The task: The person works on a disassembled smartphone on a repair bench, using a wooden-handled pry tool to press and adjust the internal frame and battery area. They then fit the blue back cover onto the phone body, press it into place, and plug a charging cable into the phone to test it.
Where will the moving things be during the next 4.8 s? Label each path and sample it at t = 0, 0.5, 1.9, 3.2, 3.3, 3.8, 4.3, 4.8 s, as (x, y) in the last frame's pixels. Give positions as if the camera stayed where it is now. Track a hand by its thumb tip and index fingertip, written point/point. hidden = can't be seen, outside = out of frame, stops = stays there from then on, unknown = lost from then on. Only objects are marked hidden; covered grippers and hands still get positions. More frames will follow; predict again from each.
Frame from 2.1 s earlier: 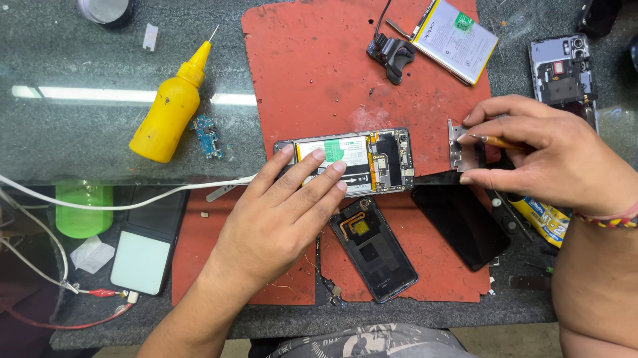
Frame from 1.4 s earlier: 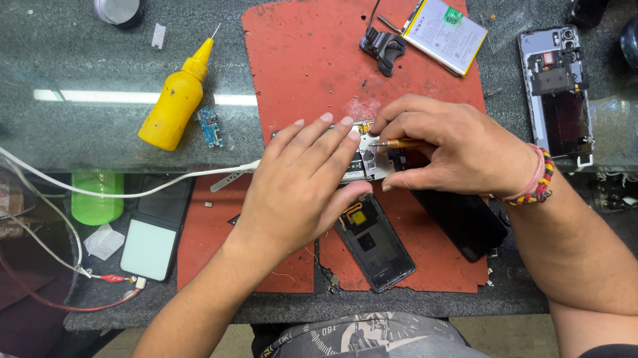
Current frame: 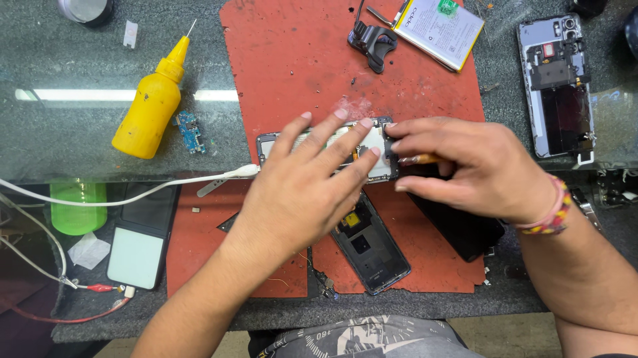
orange-handled screwdriver with black cap: (429, 158) (483, 122) (485, 104) (463, 123) (461, 124) (462, 123) (463, 154) (468, 168)
left hand: (362, 189)/(375, 150) (376, 194)/(393, 154) (392, 195)/(407, 161) (382, 195)/(398, 162) (382, 195)/(398, 162) (380, 195)/(395, 160) (391, 190)/(380, 165) (385, 190)/(385, 175)
right hand: (410, 187)/(404, 147) (486, 104)/(468, 88) (455, 120)/(461, 100) (434, 137)/(440, 119) (429, 134)/(435, 115) (432, 136)/(438, 118) (433, 167)/(438, 149) (433, 181)/(442, 162)

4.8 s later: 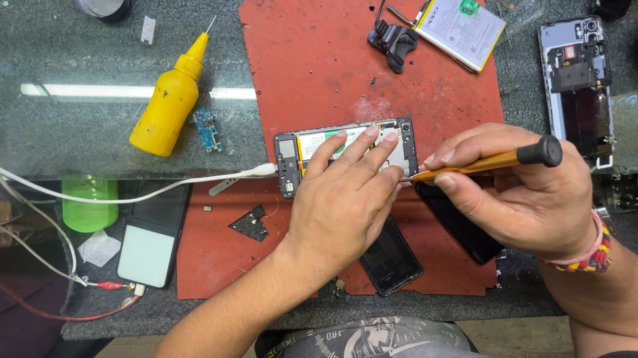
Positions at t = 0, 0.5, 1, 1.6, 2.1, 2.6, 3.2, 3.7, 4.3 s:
orange-handled screwdriver with black cap: (486, 164) (488, 169) (486, 172) (488, 173) (484, 174) (478, 128) (464, 127) (465, 140) (469, 176)
left hand: (396, 187)/(395, 171) (398, 191)/(397, 173) (401, 191)/(394, 172) (399, 191)/(394, 174) (398, 194)/(391, 173) (380, 190)/(384, 166) (375, 189)/(382, 165) (398, 199)/(382, 169) (381, 191)/(385, 169)
right hand: (448, 178)/(458, 158) (449, 182)/(456, 162) (448, 185)/(454, 163) (450, 185)/(454, 163) (444, 185)/(452, 164) (443, 133)/(451, 120) (432, 137)/(435, 126) (435, 147)/(437, 130) (434, 185)/(434, 169)

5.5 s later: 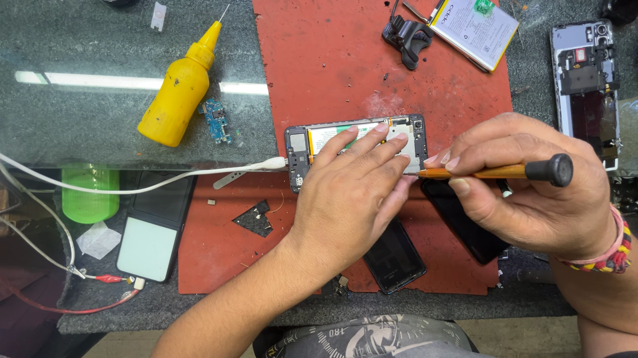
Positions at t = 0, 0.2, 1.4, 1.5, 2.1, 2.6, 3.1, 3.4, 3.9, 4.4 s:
orange-handled screwdriver with black cap: (494, 172) (502, 160) (477, 119) (469, 119) (455, 110) (465, 115) (459, 115) (462, 115) (458, 112) (478, 88)
left hand: (408, 187)/(404, 160) (408, 186)/(402, 160) (393, 184)/(401, 156) (390, 184)/(401, 156) (390, 184)/(399, 153) (398, 183)/(409, 150) (396, 184)/(407, 151) (393, 186)/(404, 153) stops
right hand: (455, 181)/(457, 162) (464, 165)/(469, 148) (444, 126)/(469, 99) (443, 133)/(463, 101) (442, 141)/(454, 104) (442, 147)/(446, 107) (435, 146)/(444, 99) (439, 147)/(452, 100) (438, 148)/(450, 101) (448, 106)/(485, 62)

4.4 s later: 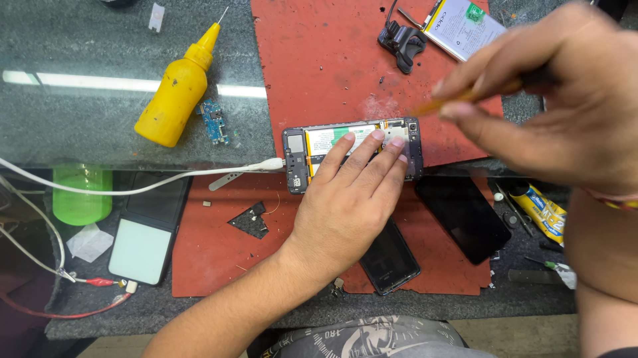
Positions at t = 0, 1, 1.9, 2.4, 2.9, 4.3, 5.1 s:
orange-handled screwdriver with black cap: (478, 92) (406, 94) (449, 173) (441, 175) (442, 172) (424, 121) (422, 120)
left hand: (390, 188)/(399, 157) (386, 197)/(373, 170) (356, 180)/(353, 171) (355, 181)/(352, 172) (365, 182)/(349, 150) (372, 203)/(376, 149) (372, 204)/(376, 150)
right hand: (450, 108)/(486, 67) (385, 106)/(422, 74) (430, 188)/(471, 171) (426, 191)/(460, 178) (426, 187)/(457, 170) (414, 131)/(434, 109) (415, 129)/(433, 107)

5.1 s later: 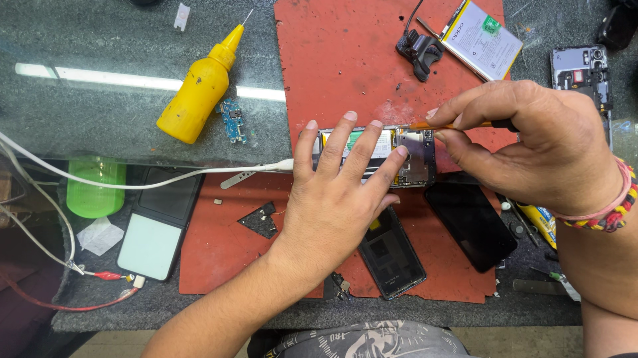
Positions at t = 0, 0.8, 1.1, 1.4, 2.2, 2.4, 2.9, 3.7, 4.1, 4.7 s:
orange-handled screwdriver with black cap: (454, 125) (449, 116) (452, 97) (446, 99) (459, 107) (457, 117) (434, 111) (452, 99) (437, 107) (412, 118)
left hand: (394, 205)/(402, 154) (387, 205)/(397, 154) (393, 205)/(403, 153) (391, 204)/(403, 153) (385, 193)/(403, 152) (380, 190)/(402, 152) (376, 190)/(401, 153) (380, 188)/(404, 150) (378, 189)/(403, 153) (375, 187)/(399, 150)
right hand: (445, 134)/(466, 114) (426, 134)/(443, 106) (427, 123)/(450, 91) (426, 127)/(442, 93) (450, 127)/(439, 110) (456, 139)/(437, 125) (419, 133)/(428, 102) (424, 123)/(448, 97) (449, 136)/(430, 128) (425, 127)/(447, 113)

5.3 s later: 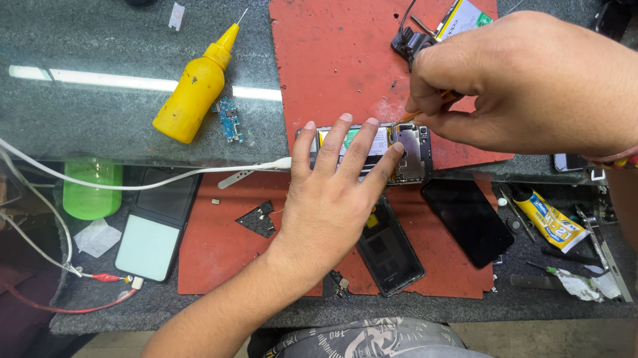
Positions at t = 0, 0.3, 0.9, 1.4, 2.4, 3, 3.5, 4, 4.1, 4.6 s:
orange-handled screwdriver with black cap: (424, 106) (425, 106) (435, 93) (430, 93) (441, 96) (439, 89) (435, 96) (445, 91) (451, 61) (431, 59)
left hand: (373, 182)/(396, 147) (372, 182)/(398, 145) (374, 181)/(397, 146) (374, 182)/(398, 145) (377, 178)/(403, 141) (377, 176)/(402, 141) (376, 179)/(403, 142) (376, 180)/(401, 145) (376, 178)/(402, 142) (399, 201)/(392, 142)
right hand: (430, 123)/(431, 106) (423, 124)/(447, 103) (416, 121)/(421, 80) (417, 118)/(427, 82) (422, 121)/(430, 84) (423, 115)/(436, 81) (419, 119)/(425, 87) (433, 108)/(433, 71) (429, 77)/(440, 52) (417, 70)/(439, 45)

